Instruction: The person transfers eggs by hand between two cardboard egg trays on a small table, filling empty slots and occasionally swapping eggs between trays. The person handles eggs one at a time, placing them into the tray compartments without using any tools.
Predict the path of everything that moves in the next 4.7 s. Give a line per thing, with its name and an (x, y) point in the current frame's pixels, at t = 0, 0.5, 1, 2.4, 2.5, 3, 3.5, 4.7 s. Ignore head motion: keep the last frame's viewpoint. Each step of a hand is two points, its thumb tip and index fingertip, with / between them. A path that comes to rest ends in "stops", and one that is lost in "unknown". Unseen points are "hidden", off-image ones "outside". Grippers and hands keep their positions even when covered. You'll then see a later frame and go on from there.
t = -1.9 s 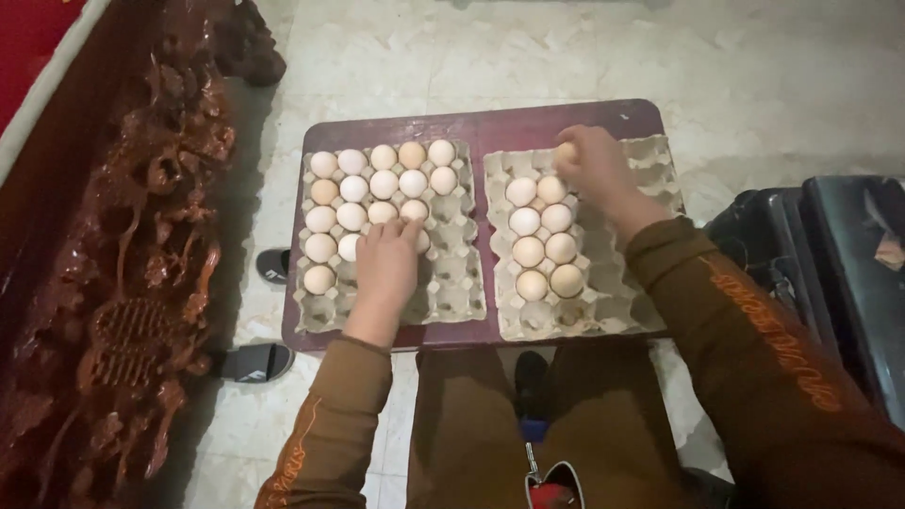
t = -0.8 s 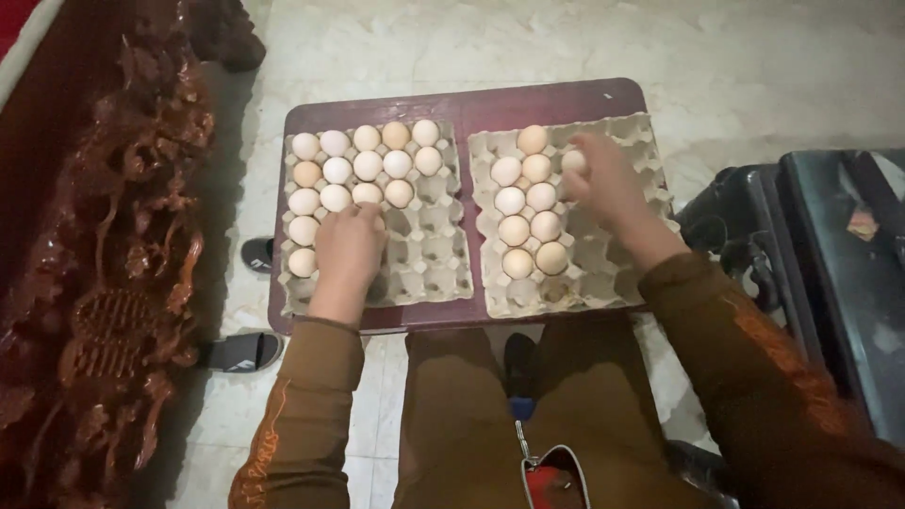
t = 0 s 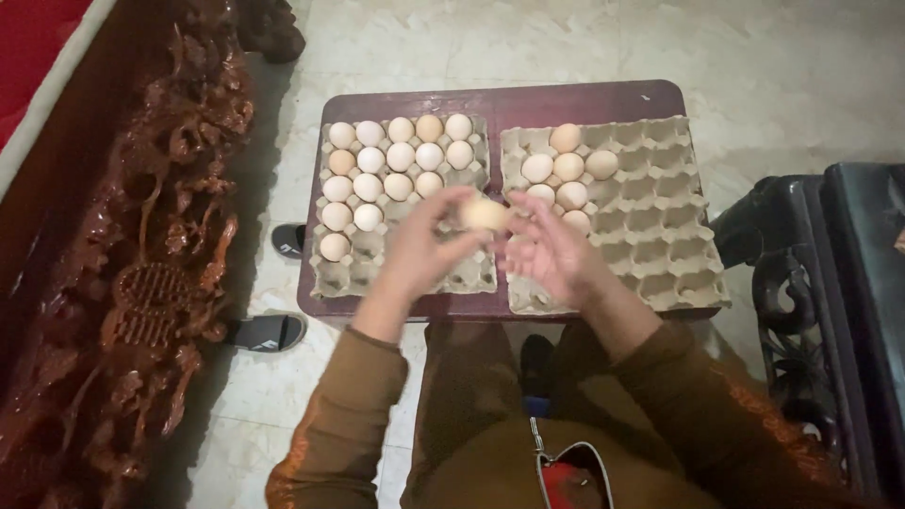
tan egg: (484, 213) (604, 194) (611, 196) stops
beige egg: (428, 184) (435, 180) (540, 222) (617, 228) stops
cream egg: (397, 185) (397, 185) (397, 185) (633, 238) (625, 243) (622, 256) stops
white egg: (368, 216) (368, 216) (368, 216) (372, 217) (368, 215) (383, 204) (656, 290) hidden
beige egg: (334, 246) (334, 246) (334, 246) (334, 246) (334, 246) (334, 246) (334, 246) (578, 283)
left hand: (489, 243)/(470, 190) (437, 191)/(443, 185) (551, 244)/(537, 188) (367, 226)/(378, 197) (360, 230)/(377, 208) (386, 222)/(376, 185) (451, 258)/(431, 220) (345, 203)/(315, 195)
right hand: (536, 197)/(508, 189) (594, 203)/(598, 178) (570, 199)/(536, 194) (610, 248)/(629, 217) (611, 250)/(620, 218) (613, 265)/(605, 237) (631, 295)/(652, 270) (568, 298)/(567, 266)

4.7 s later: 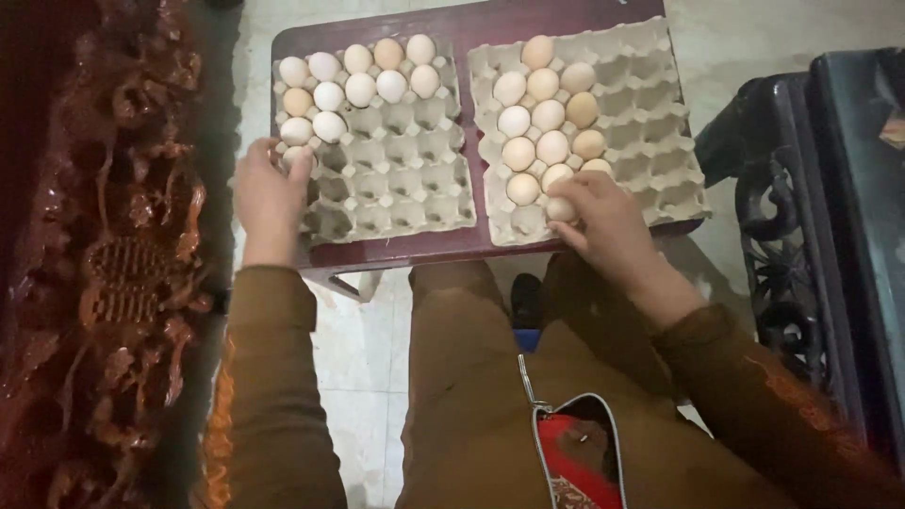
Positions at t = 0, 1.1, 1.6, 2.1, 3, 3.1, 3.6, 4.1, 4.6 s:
beige egg: (297, 158) (621, 113) (615, 102) (635, 90) stops
pale egg: (296, 131) (292, 134) (297, 129) (499, 178) (629, 121) (643, 124) stops
pale egg: (328, 126) (328, 126) (328, 126) (328, 126) (334, 99) (410, 109) (665, 181) (652, 166) (652, 161)
cream egg: (361, 89) (361, 89) (361, 89) (361, 89) (361, 89) (361, 89) (366, 90) (369, 91) (623, 162)
left hand: (308, 151)/(275, 147) (316, 134)/(286, 113) (310, 141)/(298, 119) (499, 205)/(492, 155) (333, 101)/(306, 85) (409, 125)/(384, 86) (387, 126)/(391, 80) (361, 115)/(366, 81) (581, 198)/(580, 131)
right hand: (554, 229)/(551, 195) (601, 126)/(620, 91) (605, 108)/(617, 85) (521, 173)/(501, 153) (632, 139)/(636, 117) (586, 169)/(585, 139) (647, 202)/(665, 173) (642, 178)/(648, 153) (621, 165)/(616, 137)

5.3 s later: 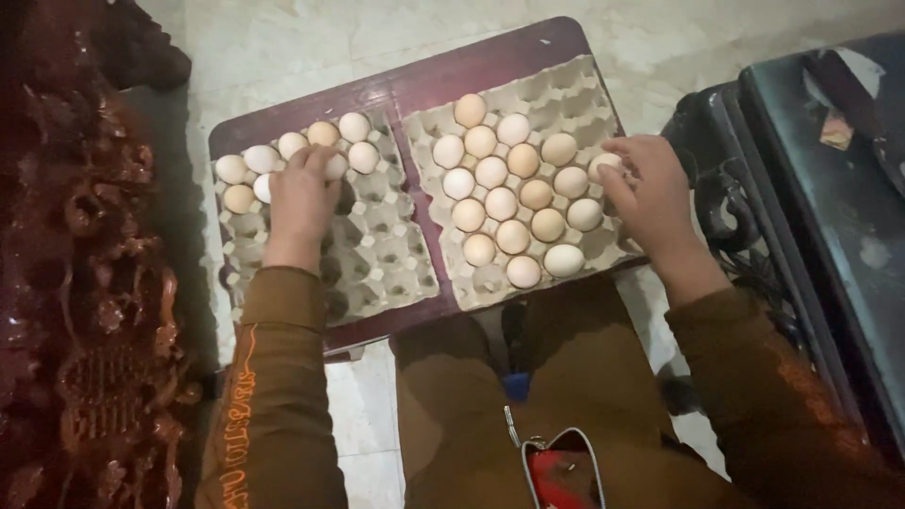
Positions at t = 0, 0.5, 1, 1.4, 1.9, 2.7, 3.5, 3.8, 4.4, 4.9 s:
white egg: (334, 165) (475, 202) (591, 107) (583, 102) (575, 111) stops
cream egg: (363, 157) (363, 157) (379, 155) (367, 150) (507, 101) (493, 102) stops
pale egg: (353, 127) (353, 127) (353, 127) (353, 127) (394, 128) (460, 129) (534, 90) (521, 92) stops
brown egg: (322, 134) (322, 134) (322, 134) (322, 134) (322, 134) (322, 134) (342, 118) (488, 134) (538, 126) (541, 123)
cream egg: (293, 144) (293, 144) (293, 144) (293, 144) (293, 144) (293, 144) (293, 144) (293, 144) (293, 156) (573, 193)
left hand: (337, 183)/(336, 152) (485, 225)/(463, 175) (400, 156)/(357, 140) (372, 142)/(333, 126) (405, 152)/(385, 116) (475, 164)/(460, 101) (367, 141)/(340, 85) (498, 167)/(481, 93) (302, 162)/(300, 142) (390, 155)/(376, 110)
right hand: (601, 163)/(605, 147) (493, 185)/(472, 165) (577, 113)/(588, 91) (559, 100)/(572, 66) (507, 120)/(502, 83) (473, 125)/(462, 110) (527, 100)/(523, 77) (511, 132)/(494, 107) (539, 134)/(532, 108) (581, 185)/(580, 178)

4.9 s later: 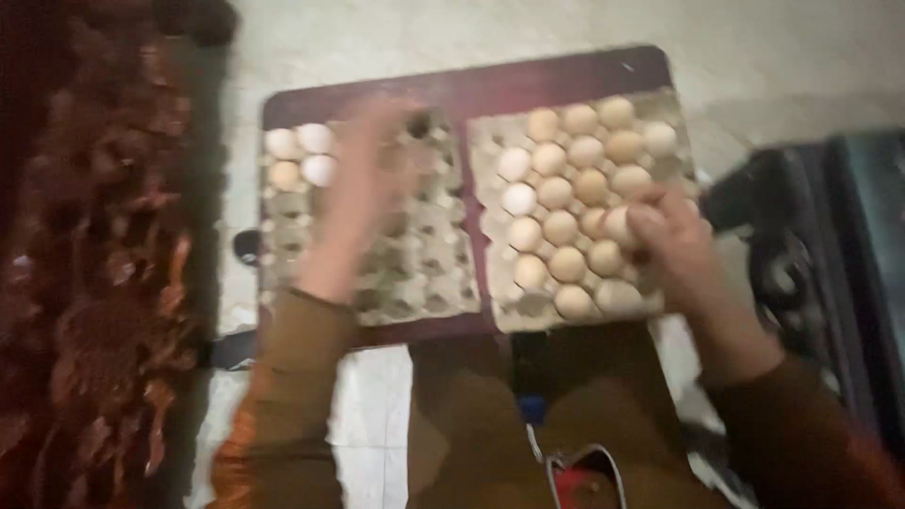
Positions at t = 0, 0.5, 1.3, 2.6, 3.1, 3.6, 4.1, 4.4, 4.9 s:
cream egg: (626, 222) (671, 239) hidden (662, 239) stops
pinkish white egg: (314, 139) (297, 140) (308, 155) (629, 110) (621, 100) stops
pale egg: (281, 143) hidden hidden (269, 164) (264, 152) (469, 220) (652, 157) (651, 158) (641, 181)
white egg: (318, 170) (318, 170) (318, 170) (318, 170) (318, 170) (318, 170) (312, 183) (320, 165) (637, 265)
left hand: (433, 159)/(425, 109) (278, 147)/(279, 134) (311, 171)/(297, 158) (282, 195)/(268, 164) (264, 151)/(249, 134) (445, 211)/(432, 161) (312, 200)/(318, 168) (327, 189)/(311, 144) (519, 277)/(506, 213)
right hand: (629, 212)/(625, 203) (665, 263)/(670, 222) (643, 251)/(646, 219) (616, 116)/(617, 87) (615, 112)/(623, 86) (473, 193)/(458, 183) (630, 164)/(655, 136) (649, 174)/(663, 138) (630, 287)/(632, 237)

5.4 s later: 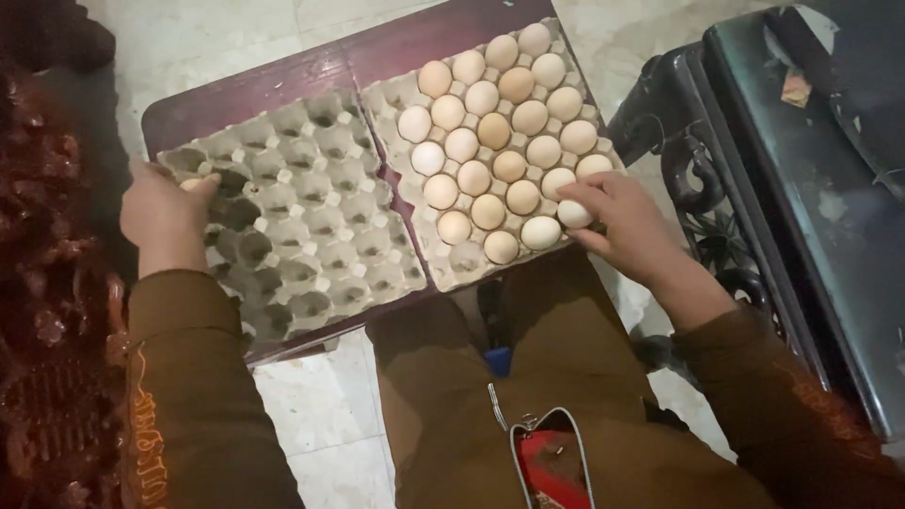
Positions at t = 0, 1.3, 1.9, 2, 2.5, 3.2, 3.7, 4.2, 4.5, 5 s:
white egg: (540, 232) (540, 232) (489, 258) (460, 274) (354, 272) (356, 283) (357, 290) stops
beige egg: (501, 246) (501, 246) (486, 236) (483, 235) (473, 228) (372, 246) (345, 240) (344, 249) stops
white egg: (574, 212) (527, 239) stops
brown egg: (194, 187) (439, 292) (429, 330) (429, 330) (429, 330) (429, 330) (446, 271) (371, 241) (340, 203) hidden
tan egg: (454, 226) (454, 226) (454, 226) (454, 226) (454, 226) (454, 226) (454, 226) (444, 224) (438, 223) (375, 183)
beige egg: (441, 191) (441, 191) (441, 191) (441, 191) (441, 191) (441, 191) (441, 191) (441, 191) (441, 191) (413, 179)
left hand: (211, 181)/(160, 178) (442, 290)/(435, 267) (456, 284)/(464, 244) (451, 273)/(450, 237) (369, 275)/(352, 250) (359, 250)/(357, 215) (356, 249)/(334, 226) (380, 229)/(374, 197) (350, 201)/(336, 176) (361, 184)/(365, 157)
right hand: (575, 235)/(563, 194) (547, 239)/(532, 204) (486, 288)/(487, 229) (465, 305)/(453, 253) (487, 242)/(463, 210) (429, 274)/(414, 206) (462, 278)/(450, 239) (415, 265)/(397, 203) (452, 239)/(428, 211) (376, 220)/(361, 164)

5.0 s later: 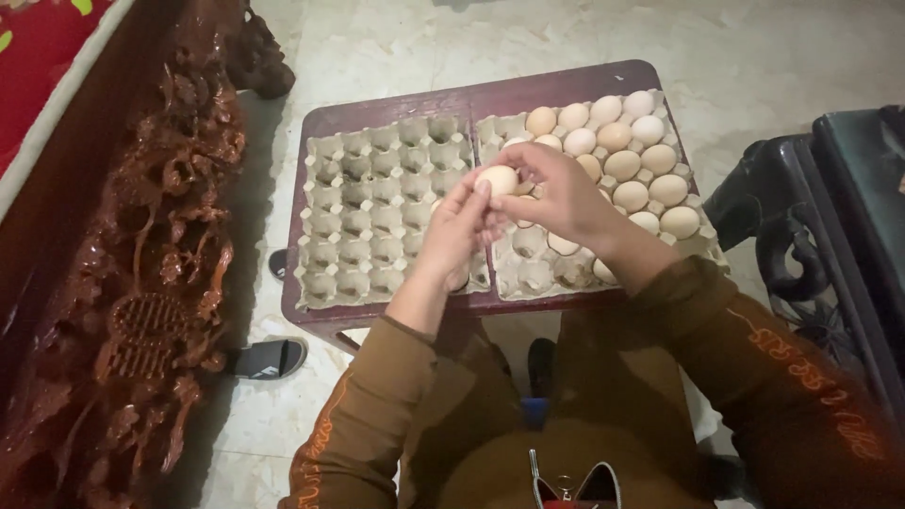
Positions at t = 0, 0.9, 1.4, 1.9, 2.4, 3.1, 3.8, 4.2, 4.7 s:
brown egg: (540, 122) (540, 122) (540, 122) hidden hidden (530, 127) (412, 121) (411, 158) (407, 144)
tan egg: (495, 182) (456, 180) (437, 180) stops
beige egg: (505, 196) (486, 160) (443, 158) (436, 151) stops
white egg: (513, 183) (513, 183) (512, 189) (424, 123) (428, 123) stops
pale egg: (507, 153) (507, 153) (507, 153) (507, 153) (503, 127) (407, 142) (406, 134) stops
cream egg: (549, 143) (549, 143) (549, 143) (549, 143) (549, 143) (549, 143) (549, 143) (542, 156) (494, 131)
left hand: (482, 184)/(486, 169) (477, 154)/(483, 141) (451, 162)/(447, 147) (441, 126)/(421, 99) (453, 110)/(440, 88) (412, 143)/(406, 126) (434, 135)/(416, 105) (418, 169)/(413, 148) (512, 147)/(504, 102)
right hand: (491, 207)/(491, 162) (490, 187)/(489, 139) (517, 206)/(521, 177) (502, 153)/(497, 111) (500, 146)/(495, 118) (539, 142)/(524, 125) (531, 143)/(514, 117) (552, 165)/(529, 154) (512, 131)/(493, 118)

